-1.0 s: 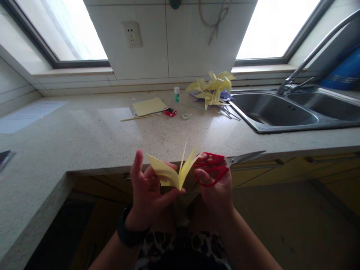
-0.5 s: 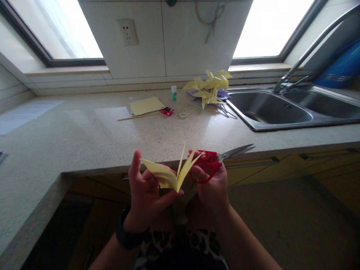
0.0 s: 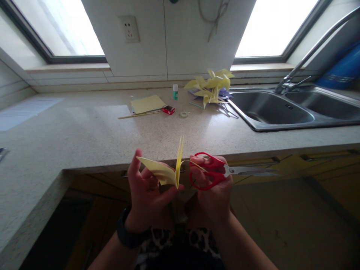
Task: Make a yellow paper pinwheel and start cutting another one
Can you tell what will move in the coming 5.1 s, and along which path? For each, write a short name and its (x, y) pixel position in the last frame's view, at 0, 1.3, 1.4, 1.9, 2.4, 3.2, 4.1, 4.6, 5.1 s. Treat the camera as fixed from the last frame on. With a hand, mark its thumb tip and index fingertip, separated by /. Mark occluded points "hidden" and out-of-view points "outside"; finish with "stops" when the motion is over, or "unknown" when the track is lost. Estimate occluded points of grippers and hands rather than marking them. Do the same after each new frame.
folded yellow paper: (170, 175) (174, 174) (174, 174) (176, 175) (171, 187) (171, 201) (170, 202) (174, 181) (175, 181)
red-handled scissors: (223, 171) (227, 180) (227, 180) (228, 181) (219, 196) (221, 222) (218, 221) (226, 176) (208, 179)
left hand: (183, 190)/(137, 153) (177, 185)/(160, 171) (177, 185)/(162, 171) (178, 185)/(164, 171) (173, 198)/(164, 169) (170, 223)/(173, 183) (167, 224)/(171, 186) (175, 194)/(165, 164) (176, 178)/(173, 172)
right hand: (191, 167)/(204, 163) (195, 187)/(208, 179) (193, 186)/(206, 179) (193, 187)/(207, 179) (228, 231)/(207, 206) (237, 262)/(227, 231) (238, 258)/(227, 228) (224, 194)/(209, 183) (192, 179)/(193, 185)

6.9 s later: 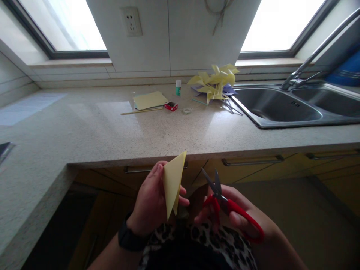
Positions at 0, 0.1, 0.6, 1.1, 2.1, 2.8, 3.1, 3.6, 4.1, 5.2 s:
folded yellow paper: (173, 182) (177, 185) (173, 182) (169, 174) (184, 187) (184, 200) (185, 206) (184, 202) (191, 180) (190, 179)
red-handled scissors: (222, 202) (222, 199) (218, 210) (204, 223) (220, 206) (227, 225) (238, 233) (237, 210) (219, 185) (219, 178)
left hand: (163, 164)/(170, 168) (167, 166)/(174, 169) (164, 165)/(173, 165) (157, 161)/(167, 160) (177, 188)/(172, 169) (175, 197)/(179, 188) (172, 204)/(184, 201) (170, 203)/(179, 201) (180, 187)/(185, 185) (184, 185)/(183, 168)
right hand: (231, 219)/(201, 199) (228, 212)/(202, 197) (224, 227)/(207, 220) (207, 237)/(195, 235) (235, 216)/(202, 214) (256, 254)/(222, 247) outside/(225, 246) (260, 241)/(219, 219) (220, 190)/(200, 176) (197, 179)/(209, 175)

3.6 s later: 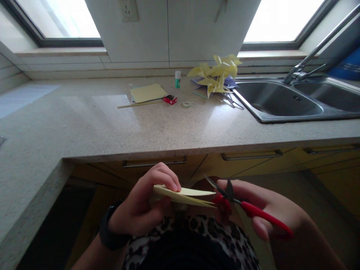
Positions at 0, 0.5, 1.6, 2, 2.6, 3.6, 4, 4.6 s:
folded yellow paper: (184, 196) (191, 173) (190, 172) (191, 168) (190, 166) (179, 174) (190, 189) (192, 190)
red-handled scissors: (238, 203) (220, 179) (220, 172) (222, 168) (223, 170) (242, 201) (238, 214) (235, 213)
left hand: (169, 197)/(179, 195) (180, 180)/(185, 179) (183, 179)/(183, 162) (189, 182)/(186, 159) (172, 171)/(171, 172) (169, 175)/(171, 170) (176, 186)/(176, 182) (176, 190)/(178, 183)
right hand: (262, 234)/(219, 212) (221, 184)/(200, 170) (197, 173)/(209, 168) (199, 169)/(210, 162) (197, 172)/(208, 165) (251, 220)/(229, 205) (260, 243)/(232, 224) (253, 250)/(230, 225)

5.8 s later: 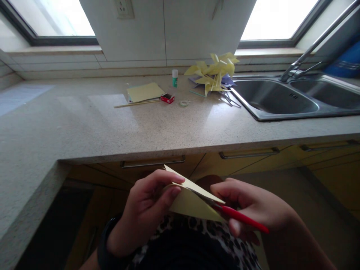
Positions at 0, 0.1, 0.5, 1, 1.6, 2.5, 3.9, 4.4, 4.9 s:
folded yellow paper: (190, 197) (190, 197) (189, 202) (188, 202) (188, 201) (188, 193) (186, 184) (192, 176) (185, 135)
red-handled scissors: (224, 209) (224, 210) (222, 207) (220, 206) (221, 207) (217, 173) (237, 162) (206, 144) (217, 113)
left hand: (177, 187)/(183, 183) (177, 187)/(183, 183) (177, 185)/(182, 185) (177, 188)/(182, 186) (177, 188)/(183, 187) (178, 190)/(180, 182) (179, 176)/(178, 164) (192, 163)/(188, 141) (176, 121)/(173, 123)
right hand: (233, 247)/(227, 218) (230, 244)/(227, 216) (221, 235)/(227, 216) (223, 235)/(226, 217) (222, 234)/(223, 219) (203, 180)/(204, 179) (218, 167)/(220, 166) (186, 158)/(196, 149) (196, 118)/(202, 122)

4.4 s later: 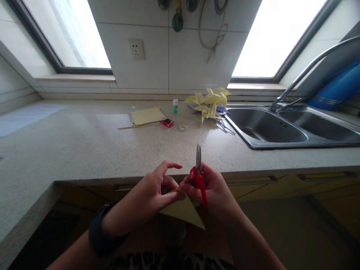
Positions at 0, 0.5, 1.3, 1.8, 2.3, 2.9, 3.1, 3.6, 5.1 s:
folded yellow paper: (184, 209) (180, 163) (171, 129) (168, 127) (169, 132) (169, 131) (169, 130) (170, 132) (169, 134)
red-handled scissors: (199, 175) (209, 144) (190, 113) (187, 128) (186, 132) stops
left hand: (185, 194)/(183, 169) (172, 150)/(170, 150) (178, 128)/(179, 131) (174, 124)/(176, 129) (174, 126)/(176, 132) (174, 126)/(176, 133) (175, 125)/(176, 132) (175, 127)/(176, 134) (175, 129)/(175, 135)
right hand: (180, 189)/(190, 179) (190, 147)/(197, 151) (179, 118)/(185, 120) (179, 131)/(189, 132) (180, 135)/(189, 134) (178, 135)/(188, 134) (179, 135)/(188, 134) (180, 137)/(189, 135) (180, 138)/(189, 136)

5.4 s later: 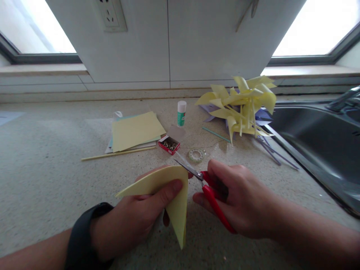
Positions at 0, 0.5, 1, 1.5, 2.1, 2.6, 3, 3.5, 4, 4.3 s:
folded yellow paper: (170, 188) (170, 188) (170, 188) (170, 187) (169, 184) (172, 190) (167, 186) (163, 183) (157, 173) (143, 161)
red-handled scissors: (205, 186) (205, 185) (204, 186) (204, 185) (214, 164) (222, 155) (222, 154) (221, 159) (221, 179) (221, 179)
left hand: (183, 181)/(185, 185) (182, 181)/(184, 185) (181, 181)/(181, 187) (179, 181)/(179, 188) (179, 179)/(186, 171) (182, 193)/(192, 171) (175, 193)/(189, 161) (170, 190)/(184, 157) (165, 173)/(177, 153) (165, 162)/(179, 163)
right hand: (194, 201)/(214, 193) (193, 200)/(212, 191) (192, 197)/(212, 192) (191, 196)/(212, 192) (206, 170)/(225, 169) (217, 159)/(229, 164) (224, 157)/(232, 162) (225, 160)/(233, 167) (206, 165)/(218, 167) (155, 193)/(161, 175)

